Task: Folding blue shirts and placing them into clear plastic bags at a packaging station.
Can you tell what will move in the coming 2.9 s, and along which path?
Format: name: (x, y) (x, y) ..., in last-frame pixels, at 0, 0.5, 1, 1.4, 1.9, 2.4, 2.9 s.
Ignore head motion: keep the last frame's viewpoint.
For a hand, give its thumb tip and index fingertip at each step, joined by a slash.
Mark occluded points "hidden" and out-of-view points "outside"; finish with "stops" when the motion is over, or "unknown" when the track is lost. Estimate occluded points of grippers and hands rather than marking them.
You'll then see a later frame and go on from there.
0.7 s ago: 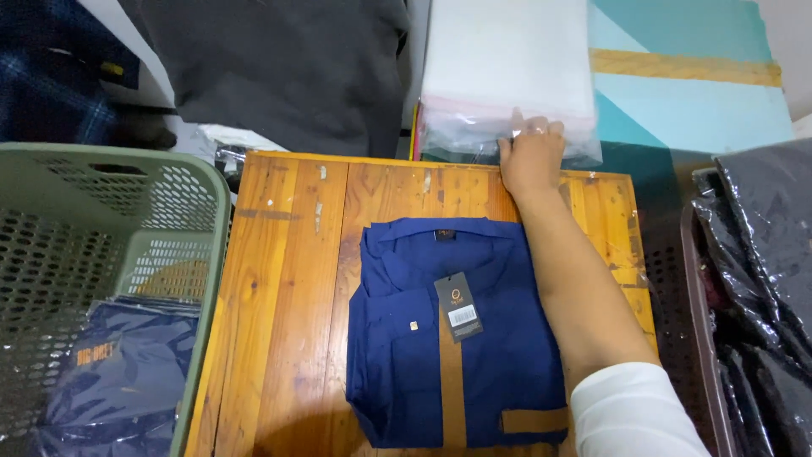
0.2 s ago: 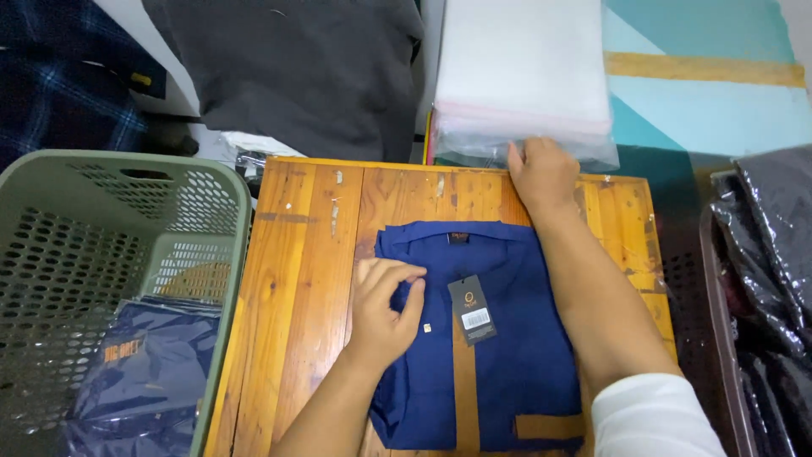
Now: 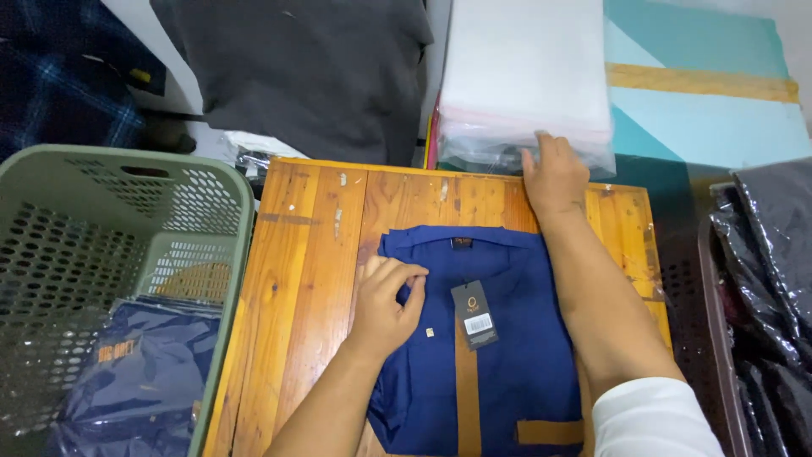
clear plastic bag: hidden (520, 74) (515, 179) (506, 257) (423, 300) (453, 228) (459, 243)
left hand: (420, 277)/(429, 275) (417, 280)/(426, 279) (442, 298)/(435, 268) (420, 321)/(430, 314) (343, 436)/(363, 421) (381, 295)/(388, 285) (406, 358)/(352, 313)
right hand: (526, 150)/(540, 138) (524, 153)/(526, 153) (495, 270)/(501, 265) (500, 354)/(488, 333) (495, 384)/(485, 370) (537, 277)/(537, 272) (545, 311)/(588, 281)

